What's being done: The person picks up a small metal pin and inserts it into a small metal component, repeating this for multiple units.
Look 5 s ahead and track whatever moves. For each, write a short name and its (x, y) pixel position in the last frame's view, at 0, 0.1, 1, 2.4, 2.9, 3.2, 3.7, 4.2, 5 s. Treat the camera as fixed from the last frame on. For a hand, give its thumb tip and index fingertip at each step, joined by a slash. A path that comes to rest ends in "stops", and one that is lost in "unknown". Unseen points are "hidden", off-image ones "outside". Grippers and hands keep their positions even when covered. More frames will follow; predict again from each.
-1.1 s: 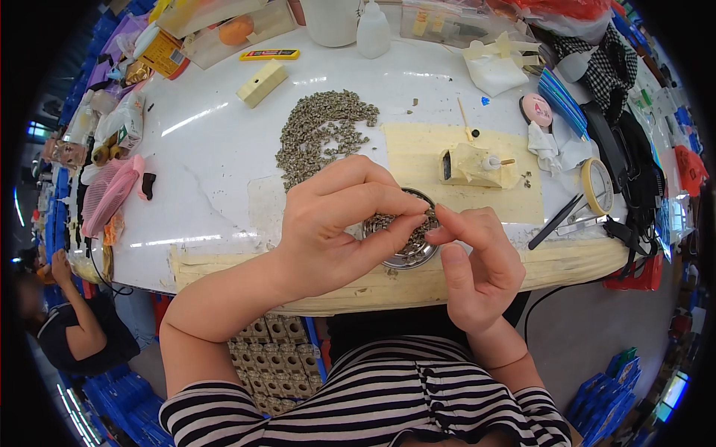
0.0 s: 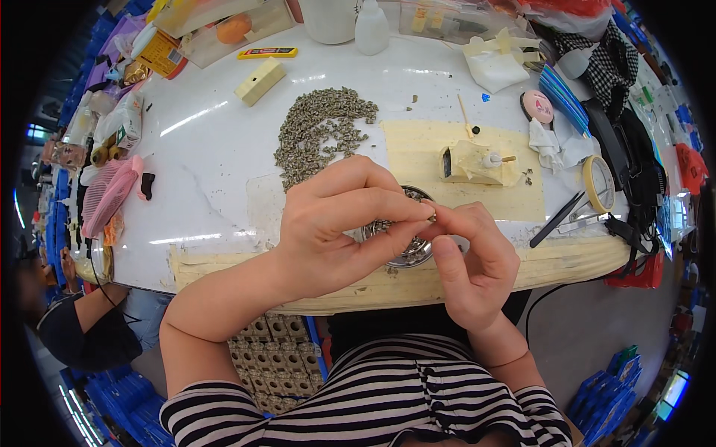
left hand: (407, 223)/(425, 211) (407, 224)/(425, 214) (407, 223)/(421, 211) (404, 224)/(420, 211) (400, 219)/(414, 205) (401, 218)/(413, 205) (407, 223)/(418, 207) (402, 221)/(415, 210) (394, 230)/(407, 223)
right hand: (429, 239)/(430, 207) (430, 241)/(430, 209) (432, 241)/(432, 209) (431, 242)/(430, 211) (429, 246)/(431, 203) (424, 246)/(429, 201) (422, 246)/(425, 200) (424, 244)/(426, 200) (471, 258)/(478, 250)

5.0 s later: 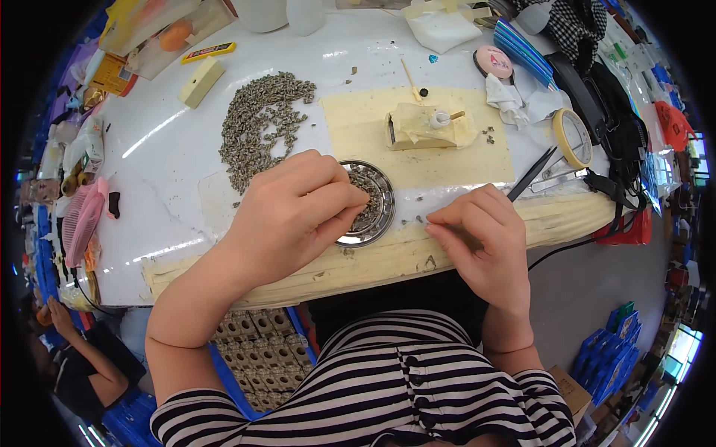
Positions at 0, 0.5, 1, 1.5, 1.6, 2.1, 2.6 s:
small metal component: hidden hidden hidden (390, 219) (393, 220) (380, 201) (379, 196)
small metal pin: (420, 219) (420, 219) (417, 221) (413, 222) (396, 220) (387, 200) (383, 194)
left hand: (347, 209)/(357, 199) (346, 208)/(357, 198) (345, 200)/(363, 189) (371, 229)/(385, 212) (377, 228)/(389, 215) (368, 202)/(373, 204) (369, 203)/(377, 198)
right hand: (436, 228)/(442, 219) (436, 210)/(443, 204) (421, 220)/(430, 212) (414, 224)/(421, 217) (400, 224)/(406, 217) (386, 207)/(389, 194) (389, 196)/(389, 189)

